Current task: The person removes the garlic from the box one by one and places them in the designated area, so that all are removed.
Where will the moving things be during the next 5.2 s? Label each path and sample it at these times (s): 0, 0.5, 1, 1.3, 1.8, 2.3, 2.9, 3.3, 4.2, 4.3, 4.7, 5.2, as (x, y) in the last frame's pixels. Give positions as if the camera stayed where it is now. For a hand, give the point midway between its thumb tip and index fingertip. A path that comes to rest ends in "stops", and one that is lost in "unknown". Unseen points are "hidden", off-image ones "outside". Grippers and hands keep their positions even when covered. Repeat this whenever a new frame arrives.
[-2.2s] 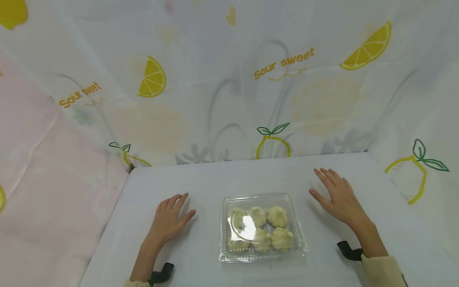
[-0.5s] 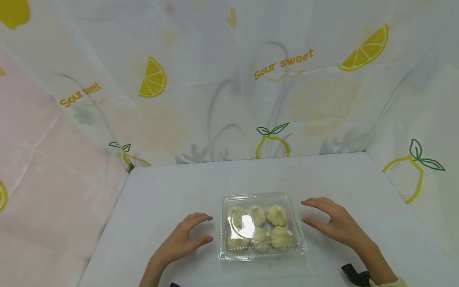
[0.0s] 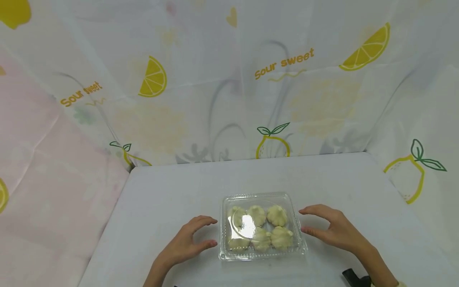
clear plastic box lid: (261, 225) (261, 225) (261, 225) (261, 225) (261, 225) (261, 225) (261, 225) (261, 224) (261, 222) (262, 221) (262, 210) (260, 189)
left hand: (211, 234) (213, 237) (214, 237) (214, 239) (214, 245) (214, 244) (214, 245) (215, 245) (218, 239) (218, 239) (216, 226) (213, 201)
right hand: (297, 224) (297, 231) (296, 236) (296, 238) (295, 238) (295, 237) (295, 237) (295, 237) (296, 235) (297, 235) (296, 235) (296, 239)

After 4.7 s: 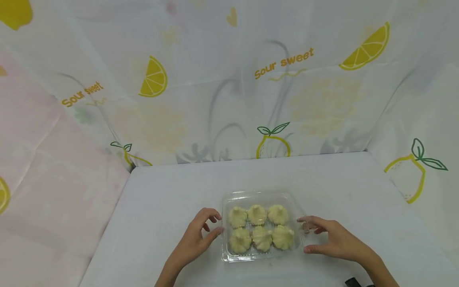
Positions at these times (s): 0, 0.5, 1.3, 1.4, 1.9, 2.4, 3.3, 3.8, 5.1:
clear plastic box lid: (263, 210) (261, 188) (255, 168) (254, 168) (253, 170) (254, 175) stops
left hand: (216, 226) (213, 201) (215, 186) (215, 186) (216, 187) (216, 188) (216, 190) (217, 205) (229, 241)

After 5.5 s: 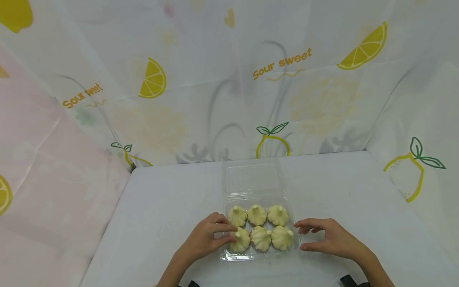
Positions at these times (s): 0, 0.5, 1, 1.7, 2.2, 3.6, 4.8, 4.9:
white garlic bulb: (240, 240) (240, 240) (239, 241) (235, 235) (223, 223) (207, 212) stops
left hand: (230, 238) (233, 238) (233, 240) (223, 229) (210, 218) (196, 207) (199, 208) (200, 208)

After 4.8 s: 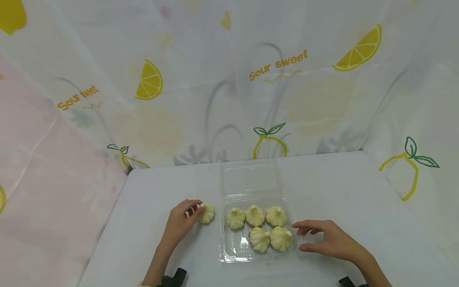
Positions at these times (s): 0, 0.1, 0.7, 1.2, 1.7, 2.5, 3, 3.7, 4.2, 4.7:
white garlic bulb: (260, 240) (260, 240) (260, 240) (260, 240) (260, 240) (260, 240) (260, 240) (260, 240) (259, 242) (250, 233)
left hand: (197, 209) (197, 209) (204, 210) (219, 218) (235, 223) (251, 230) (258, 238) (262, 243) (260, 240) (246, 230)

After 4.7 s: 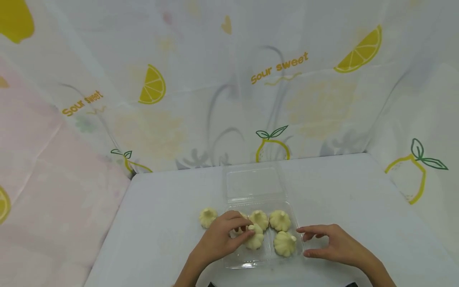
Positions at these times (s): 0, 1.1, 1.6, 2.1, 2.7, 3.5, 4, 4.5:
white garlic bulb: (252, 237) (208, 211) (188, 208) (185, 211) (188, 214) (190, 218) stops
left hand: (249, 234) (196, 211) (176, 207) (174, 208) (178, 211) (183, 215) (184, 215) (189, 216)

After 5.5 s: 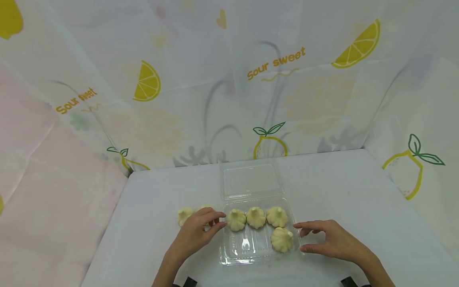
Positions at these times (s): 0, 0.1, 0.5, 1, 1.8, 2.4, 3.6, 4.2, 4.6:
left hand: (219, 224) (222, 224) (234, 225) (248, 226) (272, 232) (280, 234) (285, 242) stops

